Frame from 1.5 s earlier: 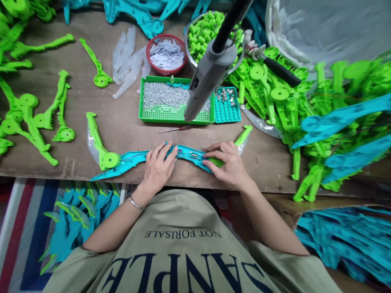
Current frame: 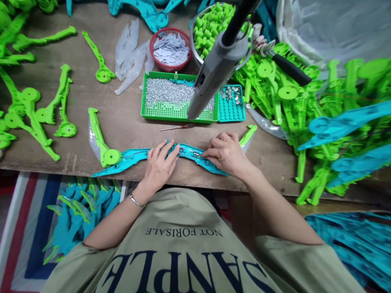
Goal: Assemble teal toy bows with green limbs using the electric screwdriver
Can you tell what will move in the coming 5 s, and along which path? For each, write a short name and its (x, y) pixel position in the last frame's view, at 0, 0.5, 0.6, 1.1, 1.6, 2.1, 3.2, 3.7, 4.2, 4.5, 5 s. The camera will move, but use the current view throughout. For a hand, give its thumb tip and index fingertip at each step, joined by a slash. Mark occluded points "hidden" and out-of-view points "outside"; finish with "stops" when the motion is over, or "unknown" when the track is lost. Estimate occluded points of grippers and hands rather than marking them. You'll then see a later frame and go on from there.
left hand: (174, 158)/(181, 147) (174, 158)/(181, 147) (174, 157)/(180, 147) (173, 158)/(179, 148) (173, 159)/(177, 148) (183, 177)/(187, 165) (179, 168)/(182, 157) (173, 169)/(181, 157) (173, 167)/(181, 156) (174, 166)/(181, 158) (174, 162)/(180, 158)
right hand: (204, 155)/(200, 157) (205, 153)/(203, 156) (205, 154)/(203, 157) (205, 156)/(201, 159) (187, 149)/(182, 149) (186, 152)/(180, 153) (194, 146)/(185, 146) (203, 146)/(198, 155) (246, 6)/(246, 11) outside outside

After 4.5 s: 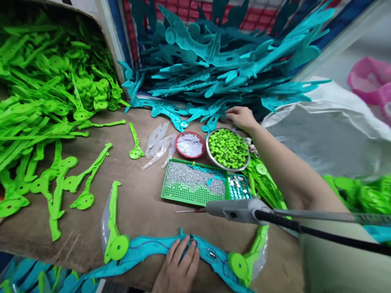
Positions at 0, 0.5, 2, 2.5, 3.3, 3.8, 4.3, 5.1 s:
teal bow cover shell: hidden hidden hidden hidden (264, 259) (206, 228) (203, 230) (203, 230)
left hand: (193, 267)/(200, 251) (192, 258)/(198, 251) (193, 264)/(204, 250) (193, 263)/(204, 249) (200, 277)/(211, 260) (209, 291)/(217, 275) (200, 285)/(214, 270) (210, 292)/(219, 276)
right hand: (228, 116)/(225, 115) (243, 73)/(240, 86) unknown

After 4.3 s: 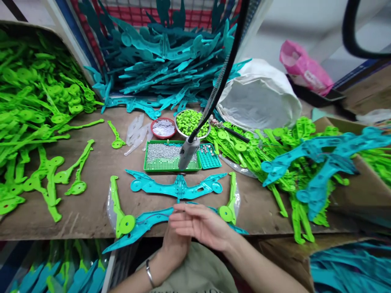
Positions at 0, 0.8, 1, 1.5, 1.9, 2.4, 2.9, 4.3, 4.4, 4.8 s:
left hand: (185, 227)/(193, 214) (191, 226)/(196, 215) (193, 226)/(197, 215) (195, 225)/(197, 214) (196, 226)/(197, 213) (192, 216)/(196, 203) (191, 214)/(188, 195) (188, 213)/(183, 198) (188, 213)/(184, 198) (183, 209)/(184, 203)
right hand: (183, 202)/(178, 203) (208, 140)/(205, 138) (214, 172)/(210, 173) (223, 178)/(218, 172) (221, 180)/(217, 176) (222, 180)/(217, 178) (221, 183)/(216, 185) (232, 144)/(232, 140) unknown

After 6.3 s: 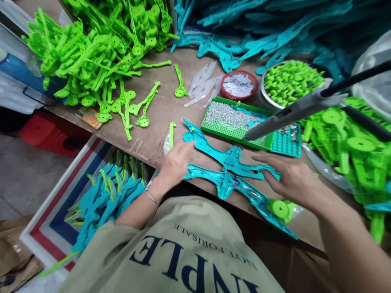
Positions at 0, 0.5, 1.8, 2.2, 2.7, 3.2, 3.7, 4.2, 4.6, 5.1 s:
teal bow cover shell: (232, 161) (234, 157) (264, 171) (246, 173) (265, 167) (253, 169) (245, 171) (234, 180) (231, 182) (230, 183)
left hand: (188, 156)/(196, 148) (168, 167)/(158, 159) (175, 167)/(168, 155) (174, 165)/(170, 159) (176, 163)/(169, 150) (176, 162)/(168, 150) (175, 161)/(169, 152) (172, 163)/(170, 155) (171, 164)/(170, 157) (171, 169)/(171, 157)
right hand: (259, 169)/(246, 159) (258, 175)/(246, 159) (288, 195)/(280, 171) (259, 185)/(249, 163) (274, 183)/(266, 159) (260, 185)/(253, 164) (255, 185)/(250, 166) (244, 189)/(238, 173) (240, 189)/(235, 176) (240, 189)/(236, 176)

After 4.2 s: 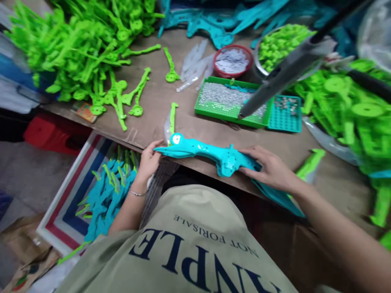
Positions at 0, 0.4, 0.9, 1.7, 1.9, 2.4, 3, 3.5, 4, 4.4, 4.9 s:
teal bow body with green limbs: (225, 166) (222, 167) (222, 167) (223, 164) (224, 161) (226, 155) (217, 151) (216, 147) (212, 146) (211, 141) (217, 142)
teal bow cover shell: (229, 160) (226, 162) (224, 162) (225, 160) (225, 158) (227, 152) (218, 148) (217, 143) (212, 144) (211, 139) (218, 140)
left hand: (165, 148)/(164, 142) (164, 149)/(164, 143) (165, 154)/(165, 143) (233, 152)/(232, 142) (227, 157)/(227, 148) (231, 156)/(226, 148) (224, 152)/(222, 145) (243, 152)/(230, 154) (266, 169)/(253, 168) (268, 161)/(248, 163) (275, 165)/(253, 164)
right hand: (238, 167)/(233, 152) (234, 168)/(229, 156) (234, 168)/(230, 156) (220, 181)/(216, 180) (229, 169)/(223, 169) (224, 156)/(220, 159) (250, 158)/(244, 157) (241, 159)/(245, 161) (233, 156)/(237, 160) (238, 150)/(234, 152) (263, 150)/(260, 159)

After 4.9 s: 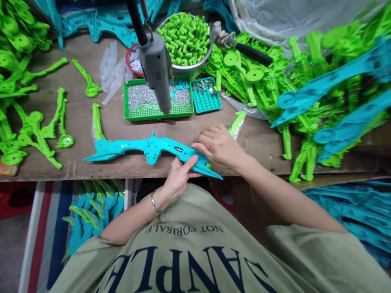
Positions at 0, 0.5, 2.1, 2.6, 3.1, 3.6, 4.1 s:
teal bow body with green limbs: (153, 151) (152, 149) hidden (164, 162) (160, 162) (154, 165) (148, 168)
teal bow cover shell: (153, 148) (153, 146) hidden (163, 159) (160, 159) (153, 162) (148, 166)
left hand: (199, 156)/(193, 156) (199, 153)/(191, 155) (192, 190)/(189, 182) (101, 154)/(114, 159) (115, 175)/(117, 162) (116, 190)/(118, 173) (121, 193)/(117, 176)
right hand: (191, 144)/(198, 148) (224, 129)/(221, 150) unknown

